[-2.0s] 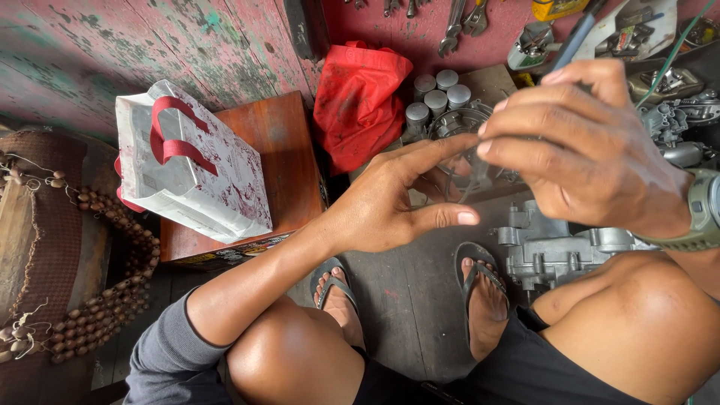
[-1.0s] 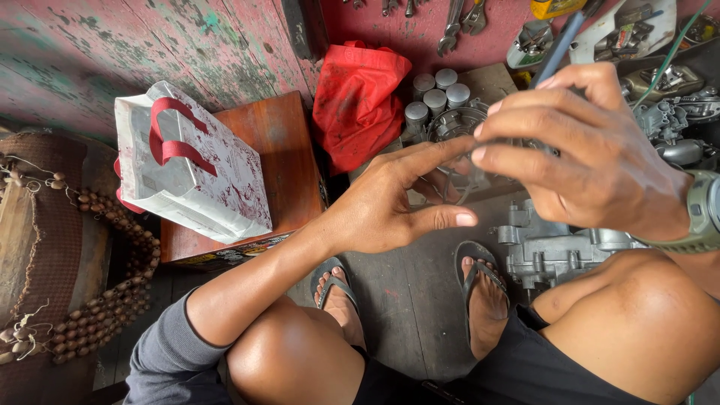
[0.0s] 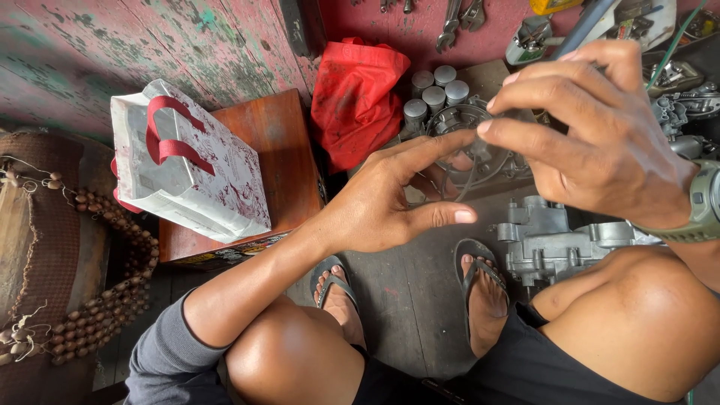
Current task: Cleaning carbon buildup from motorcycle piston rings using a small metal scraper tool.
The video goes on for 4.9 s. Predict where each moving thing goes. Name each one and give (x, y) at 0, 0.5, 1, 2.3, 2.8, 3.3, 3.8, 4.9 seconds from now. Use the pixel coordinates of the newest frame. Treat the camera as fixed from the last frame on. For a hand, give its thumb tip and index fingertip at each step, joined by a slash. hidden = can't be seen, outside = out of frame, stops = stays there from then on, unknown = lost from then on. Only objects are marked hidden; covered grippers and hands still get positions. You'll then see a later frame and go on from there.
flat blue-grey metal scraper blade: (556, 61) (546, 78) (542, 85) (551, 73) (562, 64) (550, 88) (545, 87) (538, 87)
left hand: (468, 222)/(476, 133) (469, 220)/(479, 131) (469, 215)/(478, 129) (469, 221)/(479, 131) (469, 220)/(478, 131) (470, 215)/(478, 130) (470, 217)/(476, 128) (469, 210)/(469, 114)
right hand: (503, 112)/(485, 125) (501, 141)/(476, 152) (523, 140)/(473, 158) (518, 135)/(478, 143) (515, 121)/(480, 132) (487, 161)/(468, 160) (497, 152)/(468, 157) (498, 152)/(466, 161)

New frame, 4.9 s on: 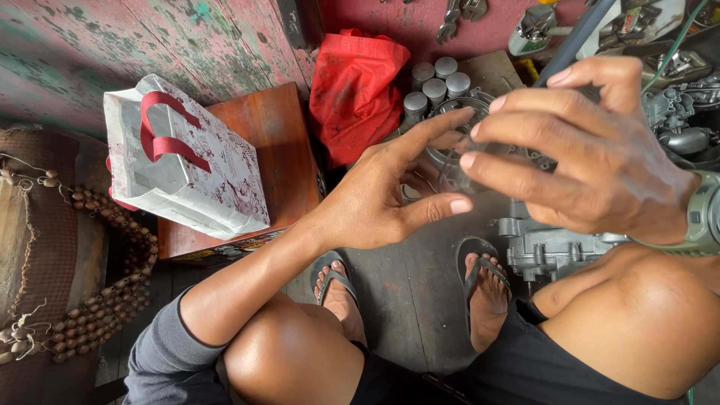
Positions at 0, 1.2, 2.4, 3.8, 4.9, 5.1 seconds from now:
flat blue-grey metal scraper blade: (541, 81) (549, 72) (553, 72) (562, 55) (556, 81) (562, 64)
left hand: (468, 209)/(469, 109) (467, 212)/(459, 99) (467, 211)/(467, 113) (467, 208)/(476, 131) stops
right hand: (498, 149)/(465, 158) (515, 130)/(474, 144) (504, 132)/(472, 147) (520, 108)/(477, 127) (491, 146)/(473, 151) (501, 125)/(487, 130)

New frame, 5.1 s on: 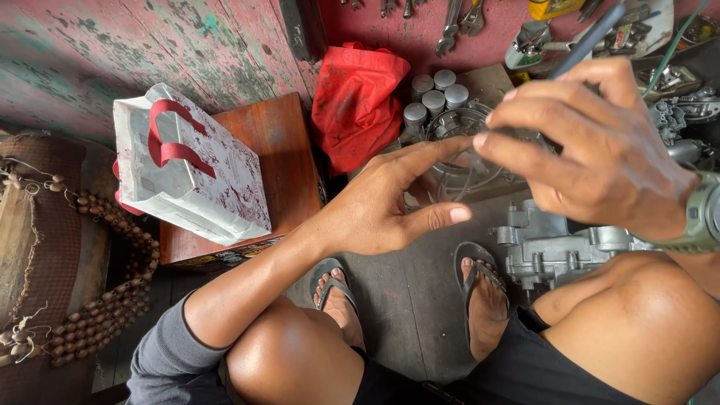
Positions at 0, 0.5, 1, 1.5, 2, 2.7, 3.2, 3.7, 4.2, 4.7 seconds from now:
flat blue-grey metal scraper blade: (551, 78) (533, 99) (536, 92) (545, 77) (531, 95) (548, 77) (535, 99) (546, 83) (558, 66) (554, 78)
right hand: (496, 134)/(482, 138) (488, 159)/(469, 160) (508, 147)/(473, 152) (517, 129)/(486, 132) (490, 167)/(472, 160) (494, 141)/(480, 139) (498, 173)/(469, 169) (488, 153)/(477, 147) (510, 122)/(489, 126) (499, 140)/(484, 141)

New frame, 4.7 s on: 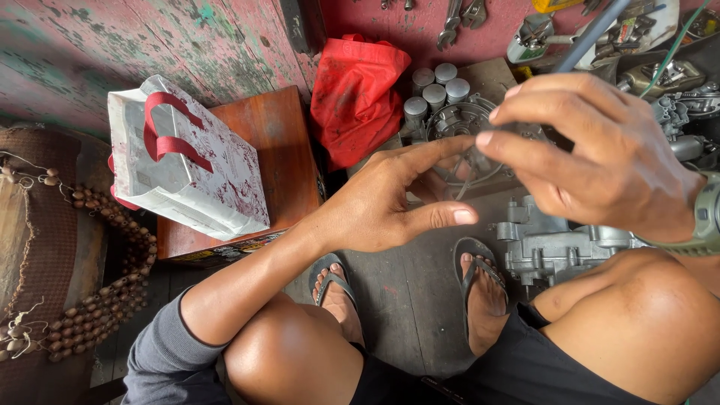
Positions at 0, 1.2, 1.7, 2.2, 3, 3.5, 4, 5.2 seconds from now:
thin metal piston ring: (440, 174) (440, 173) (439, 172) (432, 164) (427, 155) (426, 141) (426, 130) (435, 131)
flat blue-grey metal scraper blade: (560, 71) (566, 64) (553, 80) (527, 101) (506, 62) (492, 59) (488, 42) (497, 45)
left hand: (468, 222)/(478, 140) (471, 216)/(476, 139) (471, 217)/(475, 137) (465, 204)/(472, 128) (426, 161)/(444, 146) (437, 149)/(443, 132) (438, 136)/(449, 113) (445, 131)/(459, 128)
right hand: (502, 134)/(487, 136) (500, 126)/(491, 127) (491, 146)/(481, 145) (488, 174)/(462, 163) (464, 108)/(450, 105) (459, 113)/(446, 107) (455, 98)/(443, 92) (461, 100)/(448, 95)

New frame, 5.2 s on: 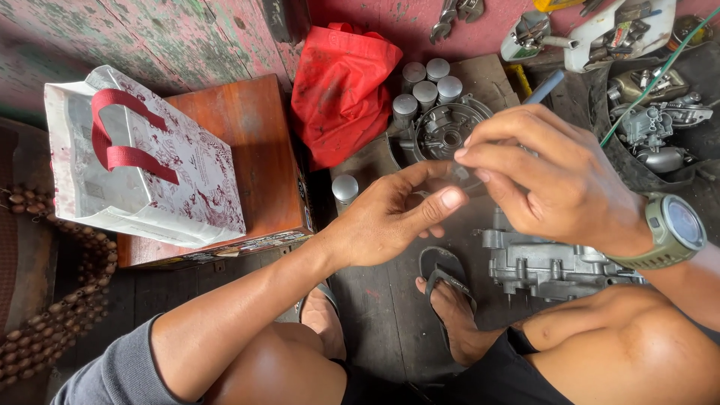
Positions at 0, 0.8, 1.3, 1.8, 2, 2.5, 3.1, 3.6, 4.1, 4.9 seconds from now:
thin metal piston ring: (442, 186) (444, 192) (445, 195) (446, 197) (449, 196) (459, 190) (459, 185) (456, 183) stops
flat blue-grey metal scraper blade: (526, 105) (542, 96) (549, 107) (569, 126) (444, 168) (461, 152) (478, 155) (475, 155) (483, 160) (481, 162)
left hand: (457, 197)/(467, 177) (425, 161)/(480, 174) (418, 183)/(471, 177) (424, 174)/(473, 179) (427, 173)/(472, 188) (435, 178)/(474, 165) (430, 178)/(468, 160) (428, 177)/(460, 146) (431, 195)/(456, 144) (429, 192)/(456, 143)
right hand: (477, 161)/(463, 155) (475, 147)/(468, 141) (470, 146)/(465, 148) (466, 153)/(459, 149) (463, 166)/(462, 159) (473, 158)/(463, 128) (476, 157)/(468, 133) (471, 164)/(460, 134) (475, 162)/(469, 133) (470, 168)/(463, 139)

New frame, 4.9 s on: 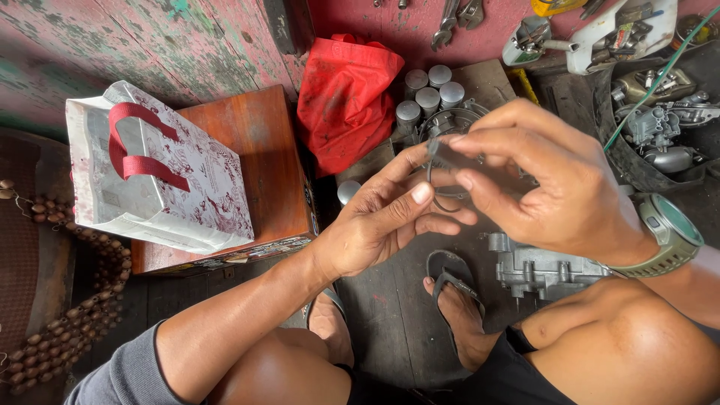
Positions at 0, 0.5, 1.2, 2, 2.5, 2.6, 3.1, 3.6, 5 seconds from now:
flat blue-grey metal scraper blade: (472, 163) (473, 162) (478, 168) (478, 170) (477, 195) (473, 180) (473, 198) (485, 174) (477, 193)
left hand: (425, 194)/(450, 147) (423, 196)/(445, 148) (426, 206)/(449, 150) (425, 208)/(445, 155) (427, 211)/(458, 152) (427, 209)/(458, 152) (424, 208)/(455, 148) (420, 210)/(447, 150) (431, 209)/(464, 152)
right hand: (462, 169)/(454, 141) (463, 167)/(457, 141) (463, 175)/(454, 141) (465, 178)/(460, 145) (462, 201)/(451, 172) (460, 187)/(453, 157) (461, 211)/(448, 177) (470, 180)/(468, 150) (463, 200)/(457, 168)

